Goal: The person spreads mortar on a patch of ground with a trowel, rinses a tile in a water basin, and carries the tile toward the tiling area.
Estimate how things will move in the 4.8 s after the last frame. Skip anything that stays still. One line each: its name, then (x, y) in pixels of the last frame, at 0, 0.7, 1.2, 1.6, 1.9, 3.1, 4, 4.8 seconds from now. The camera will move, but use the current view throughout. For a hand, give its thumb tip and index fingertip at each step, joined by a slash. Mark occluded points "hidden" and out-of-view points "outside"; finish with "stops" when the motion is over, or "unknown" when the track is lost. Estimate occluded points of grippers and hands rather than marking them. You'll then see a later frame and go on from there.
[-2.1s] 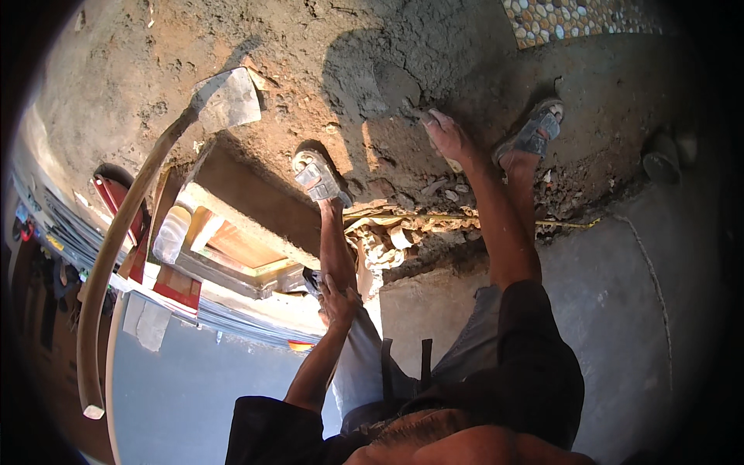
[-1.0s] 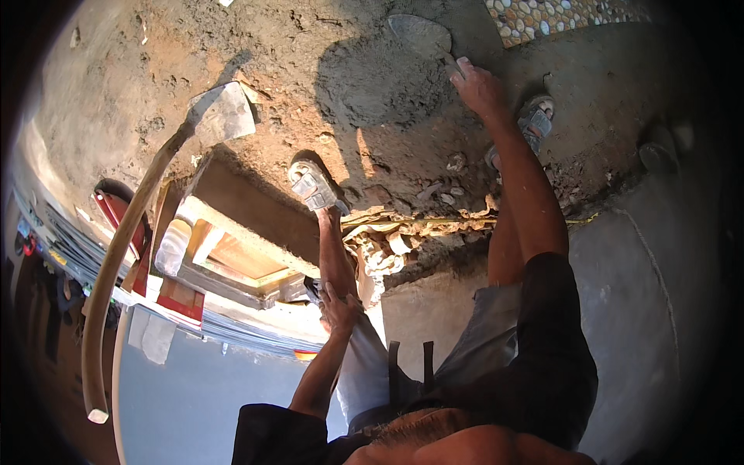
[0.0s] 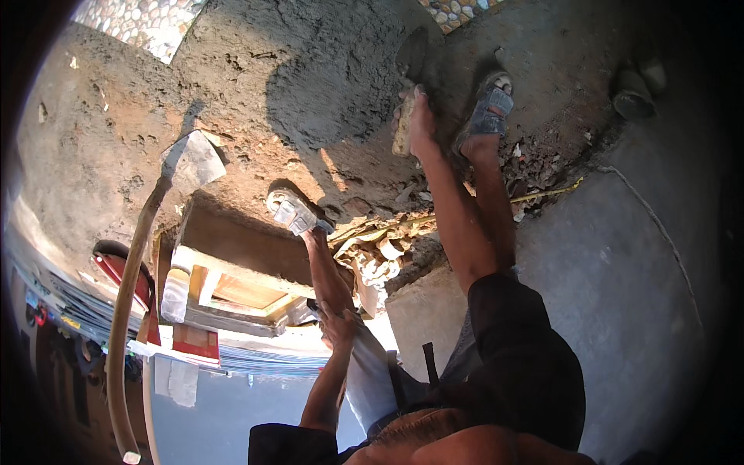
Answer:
metal trowel with wooden handle: (410, 70) (394, 82) (386, 65) (391, 38) (392, 41) (365, 20) (407, 19) (311, 93)
right hand: (411, 91)/(392, 98) (415, 100)/(396, 111) (404, 87)/(387, 98) (400, 61)/(378, 71) (394, 68)/(373, 77) (398, 35)/(402, 14) (414, 40)/(425, 36) (340, 96)/(345, 77)

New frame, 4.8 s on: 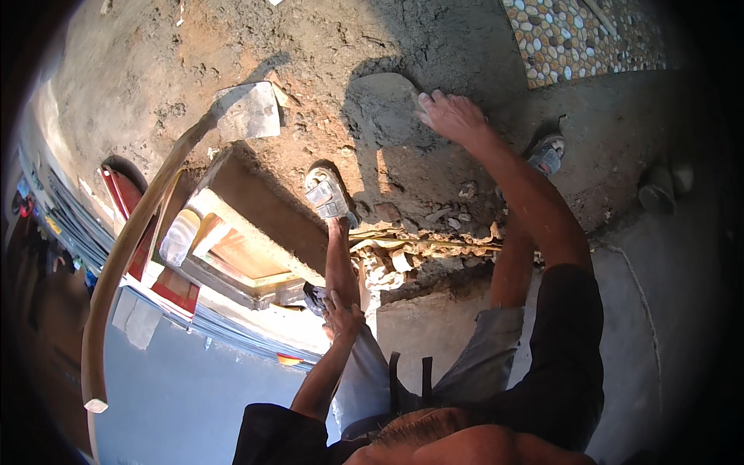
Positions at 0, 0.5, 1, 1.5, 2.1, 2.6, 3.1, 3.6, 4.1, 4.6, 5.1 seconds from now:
metal trowel with wooden handle: (400, 93) (431, 37) (409, 53) (482, 1) (439, 23) (370, 31) (431, 19) (464, 10) (473, 14) (479, 18) (484, 35)
right hand: (426, 107)/(434, 91) (455, 73)/(463, 55) (434, 76)/(442, 61) (480, 29)/(492, 16) (454, 58)/(465, 44) (400, 48)/(403, 30) (459, 43)/(469, 30) (471, 30)/(485, 24) (483, 34)/(496, 28) (477, 35)/(489, 35) (477, 65)/(481, 64)

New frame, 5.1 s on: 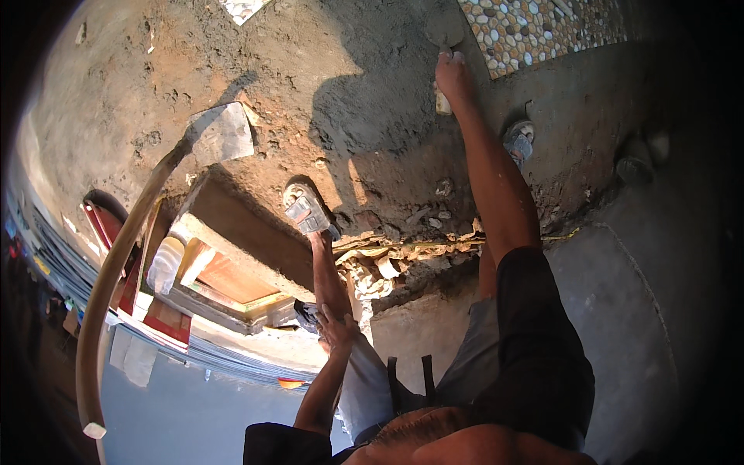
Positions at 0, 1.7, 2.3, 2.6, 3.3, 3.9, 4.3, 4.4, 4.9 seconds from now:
metal trowel with wooden handle: (444, 35) (433, 6) (351, 8) outside (448, 21) (474, 66) (463, 51) (448, 25) outside
right hand: (440, 64)/(443, 64) (434, 35)/(453, 26) outside (401, 17)/(416, 5) outside (481, 84)/(488, 81) (469, 71)/(478, 68) (456, 49)/(469, 45) outside

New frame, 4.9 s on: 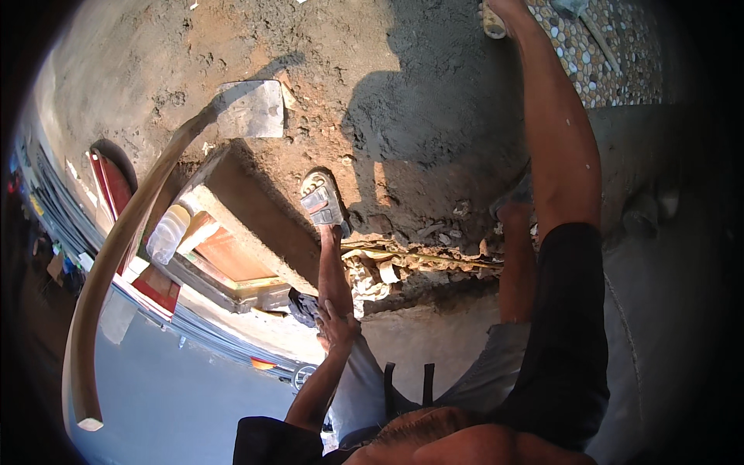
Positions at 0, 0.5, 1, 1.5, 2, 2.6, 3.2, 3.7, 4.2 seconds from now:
metal trowel with wooden handle: (493, 21) (384, 5) (356, 21) (484, 6) (436, 27) (456, 45) (409, 19) (402, 63) (382, 19)
right hand: outside/(483, 1) (395, 16)/(407, 15) (353, 44)/(361, 43) (487, 21)/(485, 28) (457, 36)/(456, 35) (460, 69)/(452, 74) (413, 40)/(411, 47) (438, 79)/(438, 66) (411, 26)/(412, 11)

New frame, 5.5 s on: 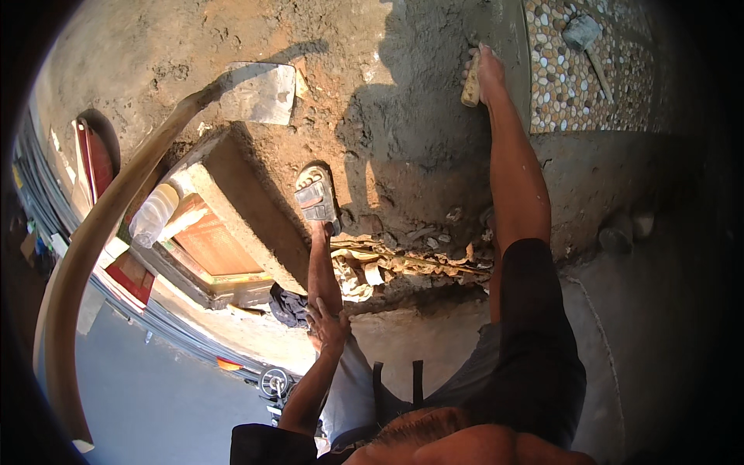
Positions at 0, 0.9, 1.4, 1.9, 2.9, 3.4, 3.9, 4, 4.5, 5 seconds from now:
metal trowel with wooden handle: (480, 35) (465, 33) (400, 31) (415, 28) (418, 22) (432, 28) (360, 39) (366, 44) (405, 13) (365, 31)
left hand: (343, 314)/(317, 299) (342, 316)/(316, 301) (342, 316)/(315, 301) (341, 316)/(315, 300) (343, 316)/(317, 301) (343, 316)/(316, 301) (340, 315)/(315, 299) (341, 315)/(316, 299) (331, 308)/(304, 290) (315, 301)/(289, 272)
right hand: (479, 48)/(467, 54) (479, 37)/(469, 46) (403, 49)/(406, 54) (414, 38)/(410, 47) (416, 32)/(411, 43) (423, 48)/(423, 56) (366, 66)/(376, 67) (380, 69)/(392, 68) (398, 22)/(394, 33) (365, 48)/(372, 47)

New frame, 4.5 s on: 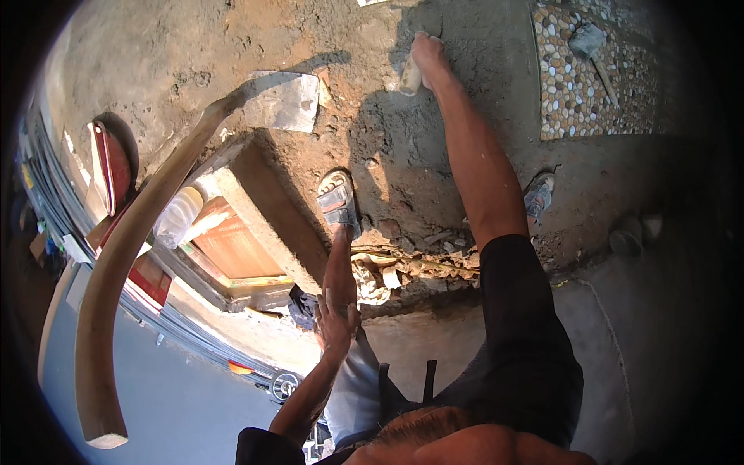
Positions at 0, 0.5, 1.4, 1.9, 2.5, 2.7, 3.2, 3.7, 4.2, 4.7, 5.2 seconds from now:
metal trowel with wooden handle: (425, 26) (388, 43) (513, 30) (436, 32) (535, 41) (527, 42) (469, 28) (472, 110) (533, 180) (513, 184) (522, 178)
left hand: (353, 308)/(327, 290) (340, 300)/(316, 272) (433, 143)/(428, 115) (430, 146)/(433, 119) (429, 144)/(431, 118) (426, 137)/(427, 112) (420, 159)/(418, 141) (405, 118)/(394, 108) (415, 112)/(405, 101) (420, 113)/(427, 110) (418, 113)/(416, 103)
right hand: (419, 35)/(415, 45) (389, 59)/(394, 58) (522, 36)/(514, 44) (436, 39)/(433, 46) (535, 58)/(538, 60) (531, 75)/(541, 69) (489, 61)/(497, 49) (495, 141)/(500, 126) (522, 203)/(529, 201) (508, 210)/(513, 205) (518, 199)/(523, 198)

